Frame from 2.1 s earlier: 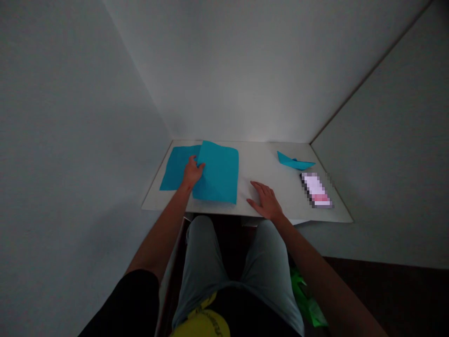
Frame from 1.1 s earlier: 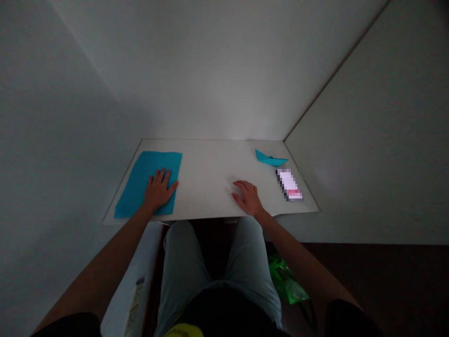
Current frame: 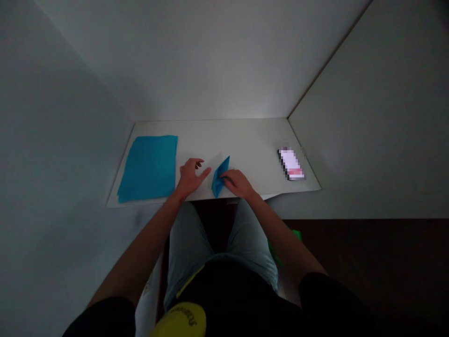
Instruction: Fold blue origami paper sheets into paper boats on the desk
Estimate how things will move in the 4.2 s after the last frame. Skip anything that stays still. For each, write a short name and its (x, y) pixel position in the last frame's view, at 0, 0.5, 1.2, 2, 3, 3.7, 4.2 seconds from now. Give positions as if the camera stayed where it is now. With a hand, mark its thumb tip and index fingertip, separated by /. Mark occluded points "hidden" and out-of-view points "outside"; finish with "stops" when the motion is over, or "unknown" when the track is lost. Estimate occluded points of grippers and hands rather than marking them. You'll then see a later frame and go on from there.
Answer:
creased blue origami paper: (220, 177) (225, 176) (224, 177) (221, 178) (229, 169) (226, 173) (231, 174)
left hand: (206, 167)/(201, 161) (221, 180)/(216, 167) (219, 181)/(222, 172) (217, 181)/(220, 173) (218, 178)/(217, 169) (210, 172)/(211, 170) (215, 183)/(217, 184)
right hand: (224, 180)/(219, 179) (225, 171)/(228, 167) (231, 162)/(231, 161) (227, 166)/(228, 168) (240, 169)/(239, 175) (238, 173)/(239, 179) (248, 162)/(249, 168)

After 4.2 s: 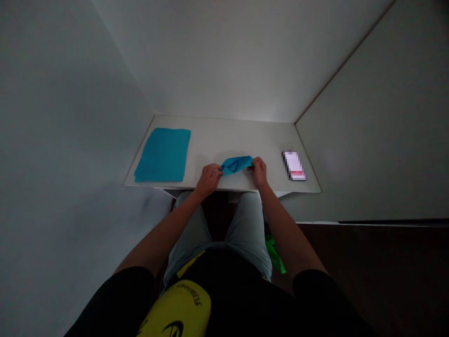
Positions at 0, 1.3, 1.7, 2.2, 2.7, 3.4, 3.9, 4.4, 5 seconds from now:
creased blue origami paper: (236, 165) (232, 163) (232, 167) (232, 169) (228, 168) (227, 160) (222, 166) (239, 165) (236, 166)
left hand: (220, 174)/(222, 176) (221, 166)/(223, 156) (231, 158)/(229, 154) (222, 146)/(223, 149) (215, 150)/(209, 149) (212, 156)/(212, 156) (197, 161)/(193, 159) (232, 178)/(231, 164) (226, 190)/(226, 172)
right hand: (253, 158)/(253, 165) (237, 161)/(238, 166) (235, 164)/(235, 168) (238, 163)/(237, 166) (242, 159)/(240, 163) (250, 157)/(246, 156) (247, 156)/(246, 159) (240, 161)/(238, 153) (243, 157)/(250, 148)

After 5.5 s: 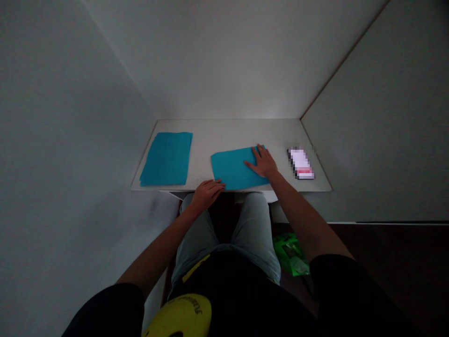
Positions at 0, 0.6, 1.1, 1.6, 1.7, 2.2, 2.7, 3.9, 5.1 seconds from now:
creased blue origami paper: (240, 168) (240, 171) (246, 167) (244, 171) (244, 170) (244, 170) (239, 176) (161, 161) hidden
left hand: (221, 190)/(225, 190) (237, 170)/(229, 157) (232, 174)/(221, 156) (235, 177)/(218, 156) (234, 177)/(218, 156) (234, 177)/(217, 156) (219, 198)/(224, 182) (170, 181)/(172, 176) unknown
right hand: (245, 161)/(252, 148) (246, 160)/(253, 148) (224, 161)/(222, 149) (246, 160)/(244, 151) (254, 160)/(254, 149) (257, 181)/(259, 166) (261, 178)/(261, 166) (247, 166)/(245, 162) (247, 166)/(245, 161)

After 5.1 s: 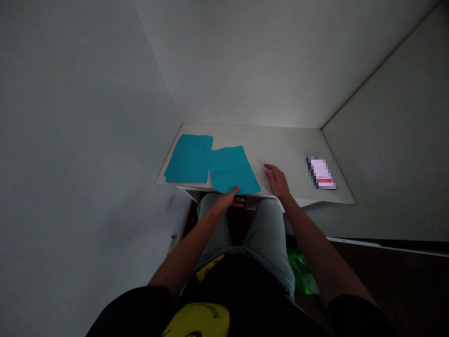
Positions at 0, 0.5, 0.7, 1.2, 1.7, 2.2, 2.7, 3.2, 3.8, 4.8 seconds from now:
right hand: (266, 171)/(263, 166) (254, 180)/(256, 172) (258, 179)/(257, 173) (262, 161)/(261, 152) (269, 208)/(265, 182) (269, 187)/(266, 177) (256, 173)/(250, 161) (259, 173)/(259, 163) (257, 198)/(260, 181) (259, 177)/(266, 167)

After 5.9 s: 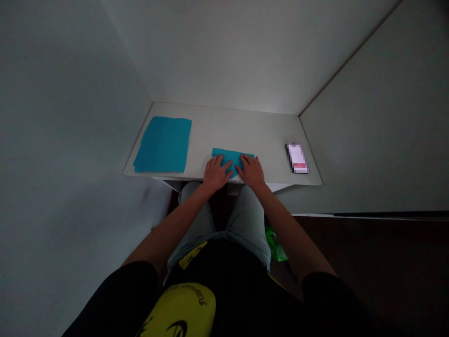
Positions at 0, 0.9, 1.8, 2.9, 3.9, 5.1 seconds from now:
creased blue origami paper: (233, 163) (233, 168) (232, 165) (227, 165) (230, 178) (233, 173)
left hand: (232, 172)/(231, 163) (227, 177)/(229, 169) (227, 175)/(234, 171) (212, 159)/(207, 158) (211, 177)/(212, 176) (212, 171)/(219, 169)
right hand: (236, 165)/(240, 156) (238, 181)/(241, 165) (235, 176)/(228, 164) (245, 161)/(250, 150) (246, 177)/(243, 176) (248, 169)/(244, 166)

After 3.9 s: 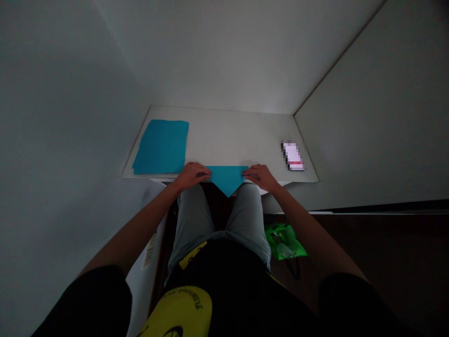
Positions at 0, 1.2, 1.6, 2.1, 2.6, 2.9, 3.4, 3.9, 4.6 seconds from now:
creased blue origami paper: (228, 178) (230, 173) (235, 170) (233, 174) (229, 165) stops
left hand: (209, 177)/(210, 176) (210, 171)/(216, 169) (215, 183)/(220, 171) (216, 180)/(220, 173) (213, 167)/(213, 164) (215, 169)/(215, 170) (215, 170)/(218, 164) (215, 171)/(218, 166) (217, 169)/(220, 170)
right hand: (243, 176)/(240, 175) (245, 168)/(241, 165) (216, 185)/(216, 170) (240, 183)/(246, 165) (243, 169)/(246, 168) (244, 166)/(242, 159) (243, 160)/(248, 157) (243, 172)/(239, 167) (240, 171)/(242, 162)

